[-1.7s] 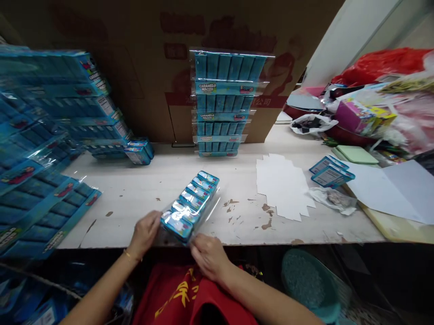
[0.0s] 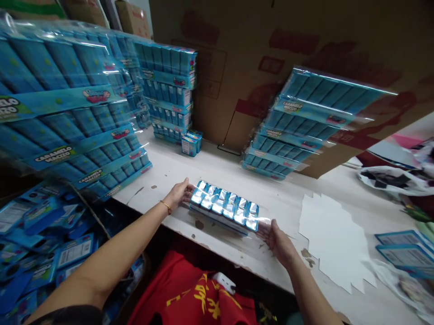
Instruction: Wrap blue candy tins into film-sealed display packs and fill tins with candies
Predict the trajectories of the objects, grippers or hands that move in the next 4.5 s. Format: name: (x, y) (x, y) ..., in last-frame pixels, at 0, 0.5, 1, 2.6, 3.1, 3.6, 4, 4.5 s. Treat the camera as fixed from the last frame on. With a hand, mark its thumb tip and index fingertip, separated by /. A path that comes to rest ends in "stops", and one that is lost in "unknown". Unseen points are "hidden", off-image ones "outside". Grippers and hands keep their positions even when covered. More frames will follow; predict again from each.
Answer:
film-wrapped display pack of blue tins: (224, 208) (224, 208) (227, 207) (266, 170) stops
pair of blue candy tins: (408, 252) (408, 252) (408, 252) (408, 252) (406, 243) (370, 225) (260, 206) (254, 195)
left hand: (190, 179)/(195, 190) (190, 204)/(197, 200) (193, 203)/(198, 203) (252, 151)/(245, 151) unknown
right hand: (270, 220)/(254, 222) (254, 229)/(248, 222) (256, 226)/(255, 232) (310, 172)/(305, 173) (417, 251)/outside (382, 233)/(405, 215) (277, 228)/(283, 198) (349, 270)/(341, 264)

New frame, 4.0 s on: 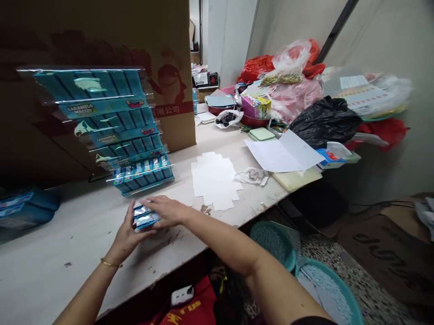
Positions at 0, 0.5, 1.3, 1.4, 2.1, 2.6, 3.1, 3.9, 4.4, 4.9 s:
pair of blue candy tins: (145, 217) (138, 209) (129, 214) stops
folding white and blue cardboard tray: (215, 180) (216, 181) (188, 229) (187, 226) (187, 222) (183, 220) (180, 216) (182, 211) (181, 210) (176, 223)
left hand: (155, 225)/(135, 200) (139, 215)/(127, 195) (165, 280)/(173, 269) (165, 272)/(172, 264) (179, 261)/(175, 266) (184, 252)/(184, 255) (187, 250)/(186, 251) (181, 241)/(182, 231) (192, 246)/(190, 243) (189, 269)/(188, 266)
right hand: (156, 227)/(143, 200) (223, 202)/(221, 200) (195, 301)/(184, 283) (195, 291)/(182, 279) (201, 249)/(202, 250) (192, 259)/(193, 255) (200, 253)/(188, 250) (198, 245)/(194, 233) (199, 244)/(193, 234) (192, 264)/(189, 247)

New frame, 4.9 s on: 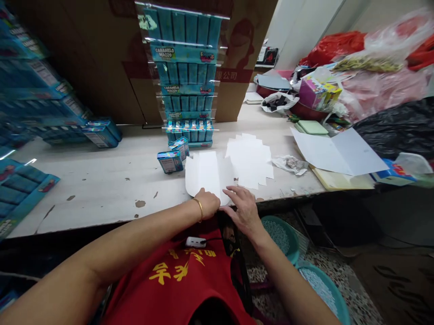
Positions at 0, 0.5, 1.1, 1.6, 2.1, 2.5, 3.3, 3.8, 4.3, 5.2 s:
folding white and blue cardboard tray: (208, 176) (208, 178) (195, 216) (195, 218) (194, 219) (194, 221) (192, 222) (190, 224) (192, 211) (195, 190)
left hand: (216, 209)/(213, 208) (196, 175)/(188, 163) (187, 183)/(189, 186) (191, 182)/(190, 179) (195, 182)/(195, 181) (189, 178)/(188, 176) (191, 178)/(187, 186) (187, 186)/(188, 184) (182, 212)/(188, 197) (191, 208)/(191, 208)
right hand: (222, 204)/(222, 191) (198, 211)/(196, 213) (200, 184)/(194, 182) (206, 180)/(202, 180) (205, 182)/(207, 164) (206, 185)/(202, 174) (199, 189)/(194, 184) (192, 186)/(189, 183) unknown

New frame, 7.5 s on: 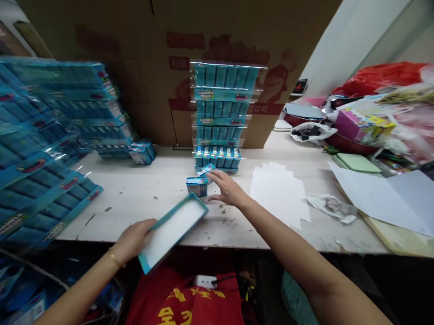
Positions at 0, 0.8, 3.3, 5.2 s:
pair of blue candy tins: (201, 181) (203, 178) (159, 193) (180, 177)
folding white and blue cardboard tray: (174, 233) (157, 215) (154, 210) (170, 210)
bunch of three blue candy tins: (142, 153) (142, 153) (140, 156) (172, 200)
left hand: (155, 228)/(160, 228) (138, 224)/(140, 224) (141, 221)/(139, 211) (161, 190)/(170, 188)
right hand: (209, 199)/(206, 177) (206, 183)/(201, 173) (139, 160)/(139, 142) unknown

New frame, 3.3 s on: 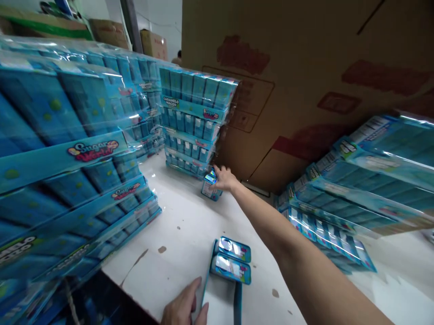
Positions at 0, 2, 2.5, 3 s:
pair of blue candy tins: (232, 260) (293, 275) (433, 256) outside
folding white and blue cardboard tray: (224, 291) outside (374, 269) (365, 249)
bunch of three blue candy tins: (212, 184) (277, 320) (375, 245) (364, 224)
left hand: (204, 304)/(203, 280) (270, 299)/(268, 283) (413, 232)/(378, 227) (346, 315)/(330, 265)

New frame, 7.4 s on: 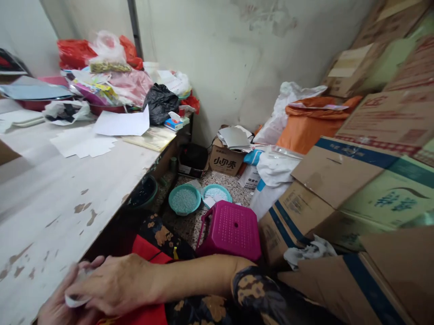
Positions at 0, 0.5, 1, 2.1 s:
crumpled stained white rag: (79, 289) (135, 245) (73, 249) (2, 297)
right hand: (86, 297)/(74, 288) (134, 247)/(133, 234) (78, 253)/(66, 243) (110, 212)/(102, 220)

